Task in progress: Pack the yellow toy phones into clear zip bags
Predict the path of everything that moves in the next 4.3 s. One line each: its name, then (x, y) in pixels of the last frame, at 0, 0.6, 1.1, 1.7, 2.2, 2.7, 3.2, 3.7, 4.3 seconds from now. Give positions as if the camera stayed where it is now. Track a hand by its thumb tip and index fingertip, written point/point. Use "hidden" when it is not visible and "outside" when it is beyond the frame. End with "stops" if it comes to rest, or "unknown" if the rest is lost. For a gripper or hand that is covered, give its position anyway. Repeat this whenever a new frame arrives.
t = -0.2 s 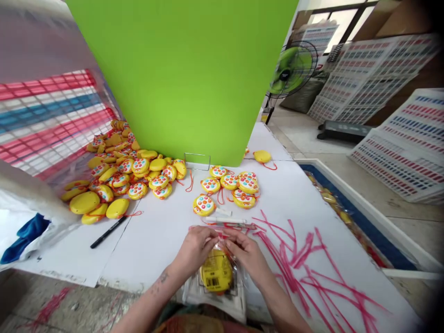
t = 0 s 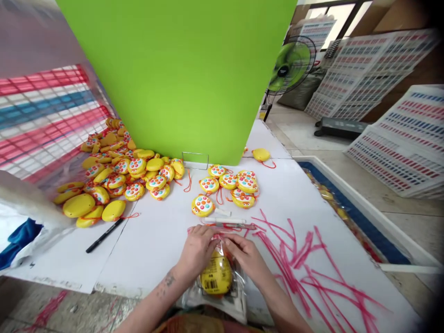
yellow toy phone: (216, 275) (215, 271) (210, 254) (215, 256) (220, 258) (340, 161) hidden hidden hidden
yellow toy phone: (243, 198) (243, 198) (243, 198) (243, 198) (243, 198) (243, 198) (236, 200) (246, 216) (218, 243)
clear plastic bag: (217, 272) (217, 268) (212, 255) (217, 255) (220, 256) (334, 162) hidden hidden hidden
thin pink peel-off strip: hidden (222, 231) (161, 227) (151, 228) stops
left hand: (218, 239)/(221, 236) (214, 229)/(216, 231) (153, 215)/(156, 203) (206, 226)/(211, 227) (206, 232)/(210, 235) (213, 235)/(215, 236) (221, 244)/(217, 243) (220, 242)/(219, 228) (216, 240)/(219, 239)
right hand: (224, 241)/(218, 237) (226, 240)/(220, 241) (231, 236)/(224, 232) (239, 236)/(230, 230) (243, 243)/(234, 241) (285, 203)/(292, 188) (234, 208)/(235, 200) (248, 218)/(251, 200) (222, 229)/(218, 224)

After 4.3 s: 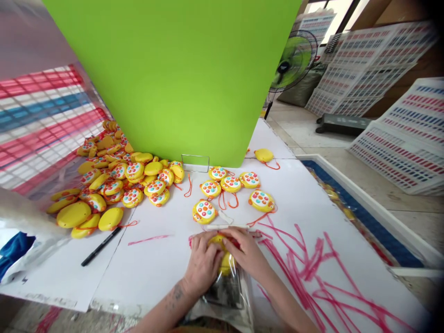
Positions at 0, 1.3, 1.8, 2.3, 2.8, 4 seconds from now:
yellow toy phone: (222, 254) (220, 290) (219, 276) (218, 275) (219, 280) (221, 278)
clear plastic bag: (225, 280) (225, 285) (220, 277) (218, 275) (220, 280) (222, 277)
thin pink peel-off strip: hidden (225, 243) (166, 222) (145, 245) stops
left hand: (220, 251)/(223, 251) (227, 254)/(231, 248) (151, 217)/(154, 215) (190, 234)/(194, 224) (211, 246)/(212, 246) (206, 240)/(210, 239)
right hand: (226, 239)/(222, 233) (234, 254)/(224, 228) (246, 250)/(238, 226) (235, 254)/(228, 234) (235, 261)/(224, 256) (245, 256)/(232, 248)

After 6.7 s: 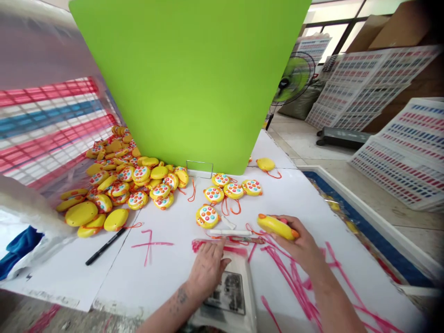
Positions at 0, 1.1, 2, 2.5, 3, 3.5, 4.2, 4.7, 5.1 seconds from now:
yellow toy phone: (277, 227) (225, 269) (226, 290) (227, 295) (225, 282) (225, 279) (232, 284) stops
clear plastic bag: (225, 285) (228, 282) (229, 289) (231, 293) (229, 285) (228, 281) (234, 283) (233, 278) (233, 279)
thin pink peel-off strip: hidden hidden hidden (232, 251) (146, 234) (147, 268) stops
left hand: (227, 260)/(226, 239) (220, 253)/(224, 256) (228, 253)/(231, 252) (232, 256)/(236, 254) (143, 218)/(145, 219) (198, 241)/(200, 236) (227, 251)/(226, 244) (220, 245)/(222, 239) (219, 251)/(224, 244)
right hand: (272, 233)/(275, 221) (228, 245)/(223, 249) (233, 256)/(224, 251) (234, 260)/(227, 264) (245, 254)/(236, 251) (243, 254)/(235, 254) (245, 254)/(234, 250) (243, 249)/(233, 243) (248, 251)/(237, 245)

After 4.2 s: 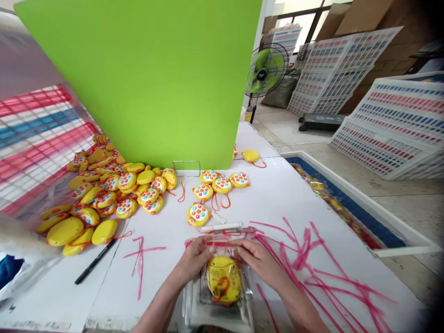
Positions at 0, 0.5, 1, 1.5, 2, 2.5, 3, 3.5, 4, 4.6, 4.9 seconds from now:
left hand: (216, 248)/(218, 241) (210, 243)/(213, 236) (209, 249)/(215, 241) (211, 249)/(216, 242) (207, 247)/(213, 240) (204, 251)/(209, 255) (208, 247)/(210, 247) (207, 252)/(210, 242) (203, 257)/(211, 255) (207, 267)/(218, 266) (206, 264)/(218, 260)
right hand: (235, 247)/(225, 245) (233, 243)/(224, 239) (238, 244)/(228, 239) (236, 247)/(226, 238) (240, 246)/(231, 241) (242, 248)/(238, 253) (241, 248)/(235, 251) (240, 242)/(234, 241) unknown

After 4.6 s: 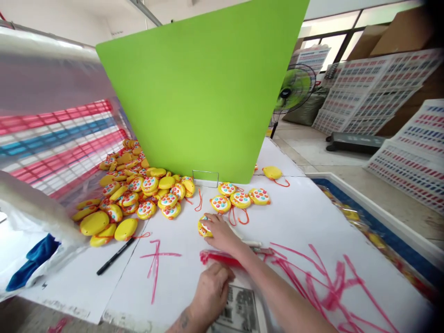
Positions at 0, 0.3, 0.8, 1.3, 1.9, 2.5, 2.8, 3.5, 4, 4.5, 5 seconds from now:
yellow toy phone: (207, 226) (218, 230) (255, 270) (252, 264) (260, 257) (259, 257) (258, 258) (257, 258) (256, 257) (257, 258) (251, 260)
left hand: (223, 281)/(235, 283) (222, 278)/(235, 276) (227, 270)/(234, 265) (231, 266)/(234, 268) (233, 270)/(235, 261) (232, 269)/(233, 271) (231, 270)/(233, 274) (232, 269)/(235, 272) stops
right hand: (208, 239)/(199, 223) (222, 241)/(213, 223) (261, 283)/(251, 260) (258, 283)/(247, 252) (265, 269)/(259, 245) (273, 273)/(258, 249) (272, 273)/(257, 249) (269, 274)/(255, 250) (265, 271)/(256, 247) (266, 271)/(257, 250) (259, 270)/(248, 250)

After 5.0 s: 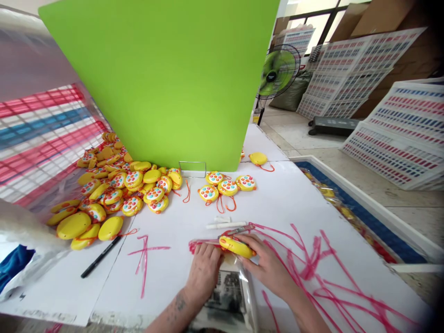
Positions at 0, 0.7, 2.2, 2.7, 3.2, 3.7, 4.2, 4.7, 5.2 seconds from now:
yellow toy phone: (237, 247) (226, 248) (225, 291) (227, 286) (230, 290) (230, 291) (229, 290) (230, 290) (233, 289)
thin pink peel-off strip: hidden hidden (221, 246) (220, 245) hidden hidden hidden (214, 246) (279, 237)
left hand: (220, 256)/(223, 257) (217, 256)/(222, 260) (214, 253)/(215, 242) (215, 250)/(213, 255) (219, 251)/(224, 255) (219, 254)/(223, 260) (219, 253)/(224, 261) (219, 254)/(224, 259) (216, 251)/(223, 248)
right hand: (244, 255)/(234, 237) (226, 232)/(219, 228) (233, 242)/(224, 234) (235, 245)/(226, 236) (224, 250)/(213, 244) (219, 250)/(210, 243) (218, 248)/(209, 243) (219, 246)/(210, 240) (297, 227)/(293, 223)

